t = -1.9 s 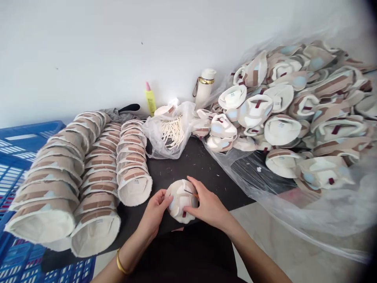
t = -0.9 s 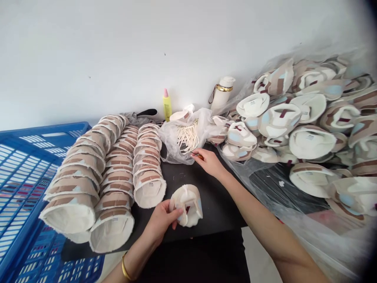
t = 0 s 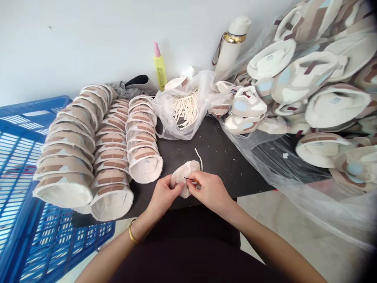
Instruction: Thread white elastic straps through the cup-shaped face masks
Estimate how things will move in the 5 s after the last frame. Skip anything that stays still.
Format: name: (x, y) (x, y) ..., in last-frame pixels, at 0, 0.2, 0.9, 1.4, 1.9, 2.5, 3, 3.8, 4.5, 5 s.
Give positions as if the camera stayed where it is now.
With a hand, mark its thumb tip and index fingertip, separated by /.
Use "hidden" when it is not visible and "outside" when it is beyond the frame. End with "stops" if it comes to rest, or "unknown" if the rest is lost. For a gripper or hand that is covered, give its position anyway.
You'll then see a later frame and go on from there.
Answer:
beige and white cup-shaped fabric piece: (186, 177) (182, 174) (182, 175) (189, 176) (187, 182) (187, 185) (191, 191) (196, 194) (185, 180) (189, 177)
white elastic strap: (199, 159) (198, 160) (198, 165) (204, 158) (203, 163) (202, 163) (197, 164) (206, 165) (198, 184) (191, 179)
small awl with amber handle: (192, 181) (196, 177) (187, 183) (186, 195) (186, 210) (186, 208) (190, 197) (196, 180) (199, 188) (200, 194)
left hand: (186, 183)/(182, 187) (181, 179)/(177, 183) (180, 181)/(180, 184) (181, 187)/(188, 183) (178, 192)/(188, 186) (179, 196)/(189, 189) (182, 203)/(192, 195) (185, 201)/(192, 198) (178, 187)/(180, 188) (185, 182)/(184, 179)
right hand: (190, 183)/(190, 185) (198, 182)/(189, 179) (190, 185)/(186, 189) (188, 187)/(191, 195) (185, 192)/(194, 200) (186, 195)/(193, 201) (191, 199)/(198, 211) (191, 182)/(188, 181) (213, 179)/(206, 177) (196, 188)/(188, 180)

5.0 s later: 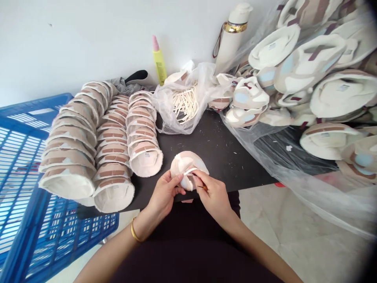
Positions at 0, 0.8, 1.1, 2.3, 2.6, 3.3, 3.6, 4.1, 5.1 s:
beige and white cup-shaped fabric piece: (188, 169) (188, 167) (190, 165) (193, 179) (189, 174) (189, 176) stops
white elastic strap: (190, 171) (195, 166) (202, 165) (204, 199) (188, 184) (198, 212) (196, 212) (197, 214) (193, 214)
small awl with amber handle: (200, 186) (206, 178) (199, 182) (204, 193) (205, 188) (208, 178) (210, 177) (211, 180) (200, 185)
left hand: (184, 173)/(184, 172) (182, 171)/(180, 171) (186, 177)/(186, 174) (190, 177)/(186, 163) (187, 172)/(182, 159) (189, 173)/(183, 160) (188, 172)/(181, 159) (189, 174)/(181, 160) (191, 174)/(183, 162)
right hand: (195, 179)/(187, 173) (206, 170)/(203, 165) (194, 179)/(194, 174) (200, 189)/(194, 192) (199, 192)/(189, 189) (197, 178)/(199, 184) (198, 178)/(194, 173) (200, 179)/(197, 178) (192, 187)/(190, 187)

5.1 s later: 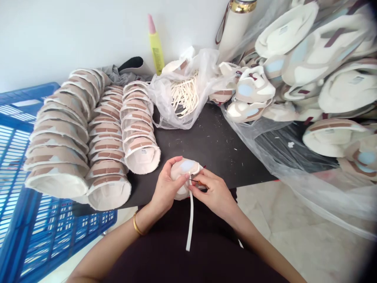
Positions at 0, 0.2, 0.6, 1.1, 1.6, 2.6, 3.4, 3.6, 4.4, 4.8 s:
white elastic strap: (191, 214) (192, 214) (195, 213) (197, 212) (202, 211) (202, 211) (202, 210) (202, 211) (200, 211) (194, 202)
small awl with amber handle: (199, 183) (198, 182) (196, 176) (197, 176) (195, 175) (202, 177) (199, 180) (199, 179) (194, 176) (193, 176)
left hand: (190, 173)/(181, 159) (190, 172)/(181, 159) (188, 172)/(179, 159) (188, 172)/(180, 159) (186, 166)/(175, 155) (188, 170)/(184, 166) (186, 169)/(179, 161) (187, 169)/(180, 161) (186, 172)/(182, 169) (185, 174)/(188, 180)
right hand: (191, 185)/(188, 185) (192, 185)/(190, 184) (201, 180)/(197, 184) (203, 181)/(198, 184) (200, 178)/(197, 184) (194, 176)/(192, 179) (192, 180)/(194, 186) (193, 181)/(195, 185) (199, 180)/(194, 183) (196, 177)/(194, 185)

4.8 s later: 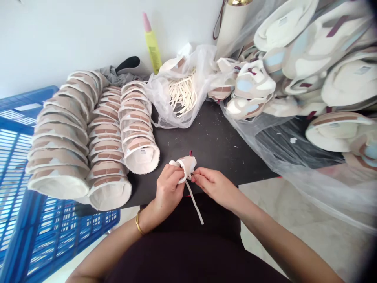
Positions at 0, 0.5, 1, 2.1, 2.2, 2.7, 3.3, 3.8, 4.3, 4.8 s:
white elastic strap: (194, 201) (191, 188) (201, 198) (198, 204) (196, 206) (194, 197) (191, 184) (190, 184) (189, 180) (192, 188)
small awl with amber handle: (193, 175) (197, 171) (202, 167) hidden hidden hidden (198, 177) (188, 173) (191, 175) hidden
left hand: (184, 173)/(187, 180) (181, 162)/(178, 157) (189, 168)/(188, 163) (183, 165)/(181, 159) (182, 166)/(181, 159) (184, 166)/(183, 161) (182, 171)/(182, 163) (183, 170)/(181, 163) (181, 174)/(189, 171) (183, 179)/(196, 174)
right hand: (196, 176)/(194, 184) (202, 170)/(203, 174) (196, 167)/(201, 176) (194, 180)/(186, 181) (194, 182)/(186, 181) (195, 185)/(190, 186) (189, 176)/(191, 181) stops

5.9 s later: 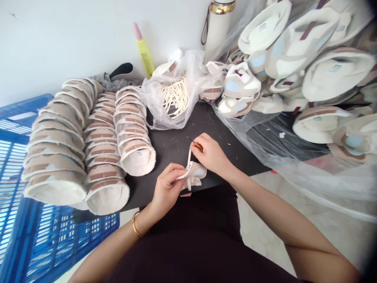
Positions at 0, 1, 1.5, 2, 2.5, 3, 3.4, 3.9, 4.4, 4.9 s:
beige and white cup-shaped fabric piece: (193, 174) (180, 176) (179, 175) (183, 163) (176, 163) (178, 162) (178, 162) (173, 158) (175, 160) (179, 160)
white elastic strap: (190, 157) (183, 176) (182, 173) (189, 161) (181, 165) (183, 164) (184, 164) (179, 163) (182, 168) (180, 165)
small awl with amber handle: (197, 145) (193, 172) (198, 172) (205, 169) (188, 175) (194, 169) (195, 169) (184, 176) (184, 177) (188, 176)
left hand: (186, 177)/(192, 177) (180, 168)/(178, 164) (178, 166)/(178, 162) (171, 171)/(171, 169) (176, 174)/(173, 178) (180, 173)/(177, 179) (181, 173)/(178, 182) (176, 169)/(176, 172) (176, 173)/(177, 175) (176, 174)/(184, 172)
right hand: (194, 146)/(194, 150) (188, 176)/(192, 182) (188, 181)/(190, 183) (192, 168)/(194, 169) (180, 174)/(181, 176) (182, 169)/(186, 173) (182, 170)/(186, 173) (190, 179)/(184, 178) (188, 179)/(184, 182) (186, 173)/(186, 183)

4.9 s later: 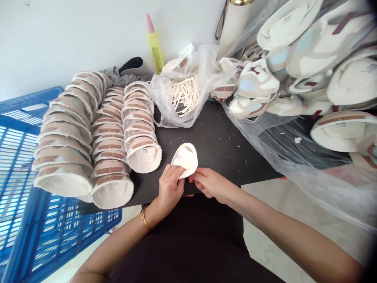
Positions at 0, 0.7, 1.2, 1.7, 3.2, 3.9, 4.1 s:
beige and white cup-shaped fabric piece: (185, 160) (181, 157) (184, 162) (184, 164) (188, 169) (189, 163) (189, 164)
small awl with amber handle: (194, 177) (201, 174) (201, 177) (200, 175) (194, 167) (194, 161) (192, 161)
left hand: (181, 174)/(190, 173) (180, 168)/(182, 166) (185, 175)/(188, 174) (186, 176)/(187, 176) (183, 168)/(187, 159) (186, 166)/(175, 147) (185, 162)/(175, 147)
right hand: (192, 173)/(191, 183) (198, 174)/(192, 167) (192, 175)/(190, 172) (197, 174)/(194, 173) (197, 168)/(197, 172) (195, 163)/(186, 158) (195, 164)/(187, 158)

